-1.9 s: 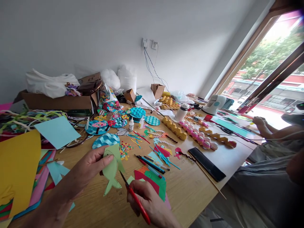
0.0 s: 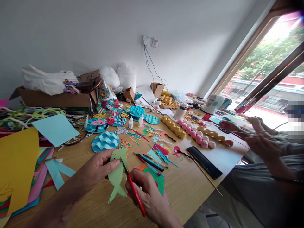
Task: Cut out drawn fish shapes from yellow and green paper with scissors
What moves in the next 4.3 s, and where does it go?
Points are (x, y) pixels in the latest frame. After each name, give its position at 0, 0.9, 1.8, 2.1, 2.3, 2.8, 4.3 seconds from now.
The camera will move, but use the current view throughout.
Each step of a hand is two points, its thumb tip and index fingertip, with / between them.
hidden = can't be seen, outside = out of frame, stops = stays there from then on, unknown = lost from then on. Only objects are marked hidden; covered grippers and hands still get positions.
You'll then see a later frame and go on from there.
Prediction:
light green paper fish cutout: (117, 174) (117, 174) (116, 174) (117, 176) (117, 177) (116, 178) (116, 181)
left hand: (126, 160)/(127, 163) (124, 160)/(125, 168) (123, 158)/(120, 166) (123, 160)/(120, 169) (123, 161)/(119, 169) (124, 161)/(122, 169) (124, 162)/(119, 173)

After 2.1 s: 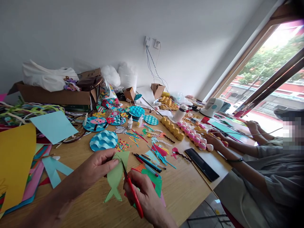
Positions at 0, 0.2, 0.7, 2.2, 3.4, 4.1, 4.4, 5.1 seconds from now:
light green paper fish cutout: (115, 175) (115, 176) (114, 177) (114, 181) (111, 183) (108, 185) (107, 180) (102, 178)
left hand: (122, 159)/(119, 168) (122, 161)/(118, 169) (122, 161)/(121, 168) (123, 161)/(117, 172) (123, 162)/(116, 172) (123, 166)/(117, 176) (122, 165)/(113, 173) (117, 166)/(106, 175)
right hand: (121, 179)/(130, 193) (121, 180)/(130, 194) (122, 180)/(131, 194) (121, 180)/(131, 193) (122, 182)/(132, 194) (122, 183)/(132, 195) (123, 182)/(133, 196) (118, 187)/(131, 201)

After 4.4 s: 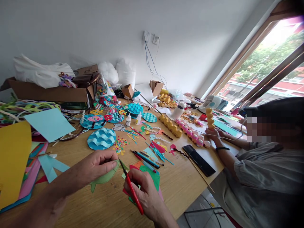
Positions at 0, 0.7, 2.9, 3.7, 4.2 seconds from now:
red-handled scissors: (131, 187) (127, 190) (121, 131) (110, 131) (121, 128)
light green paper fish cutout: (105, 177) (99, 175) (77, 138) (57, 138) (85, 139)
left hand: (120, 163)/(110, 171) (114, 163)/(104, 172) (104, 130)/(101, 135) (90, 125)/(88, 132) (74, 129)/(87, 130)
right hand: (120, 179)/(131, 192) (116, 184)/(129, 197) (99, 133)/(112, 130) (91, 129)/(102, 128) (105, 131)/(112, 127)

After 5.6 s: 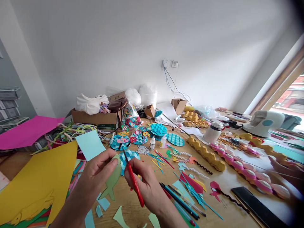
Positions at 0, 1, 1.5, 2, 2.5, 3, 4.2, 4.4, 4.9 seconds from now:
red-handled scissors: (133, 179) (130, 185) (130, 185) (130, 186) (131, 187) (134, 188) (140, 193) stops
light green paper fish cutout: (113, 176) (110, 176) (110, 177) (107, 179) (103, 183) (97, 188) (93, 199) stops
left hand: (118, 159)/(115, 170) (114, 157)/(111, 169) (114, 158)/(111, 169) (114, 159)/(110, 170) (114, 160)/(112, 172) (112, 165)/(108, 177) (112, 180)/(102, 189) stops
right hand: (124, 170)/(131, 180) (119, 178)/(127, 188) (120, 178)/(127, 189) (118, 178)/(127, 191) (115, 181)/(129, 193) (123, 184)/(132, 195) (130, 191)/(144, 196) (131, 192)/(143, 195) (129, 193)/(142, 200)

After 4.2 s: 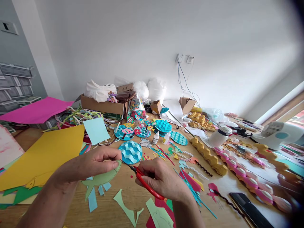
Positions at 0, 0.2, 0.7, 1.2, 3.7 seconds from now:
red-handled scissors: (143, 181) (143, 181) (143, 180) (144, 182) (156, 184)
light green paper fish cutout: (103, 178) (103, 179) (103, 180) (103, 183) (42, 183)
right hand: (135, 177)/(147, 184) (135, 178)/(147, 183) (134, 179)/(146, 187) (135, 180)/(147, 187) (147, 180)/(151, 185)

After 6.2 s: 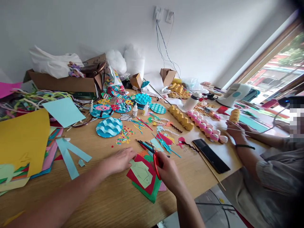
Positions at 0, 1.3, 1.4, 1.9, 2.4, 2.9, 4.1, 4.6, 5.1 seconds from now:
red-handled scissors: (155, 162) (135, 135) (131, 128) (115, 119) (112, 120) (105, 133) (101, 149) (101, 150) (103, 151)
light green paper piece with fish drawing: (142, 173) (115, 135) (109, 129) (86, 120) (71, 126) (54, 130) (63, 133) stops
left hand: (130, 165)/(136, 161) (99, 125)/(97, 124) (87, 117)/(84, 114) (100, 125)/(95, 127) (96, 123)/(96, 124) (85, 118)/(81, 125) (86, 120)/(87, 127) (89, 121)/(89, 133) (89, 121)/(89, 133)
right hand: (152, 161)/(155, 165) (123, 138)/(130, 135) (119, 130)/(125, 127) (99, 120)/(108, 118) (94, 119)/(106, 118) (95, 128)/(98, 132) (88, 137)/(101, 151) (89, 138)/(103, 154) (90, 139)/(99, 154)

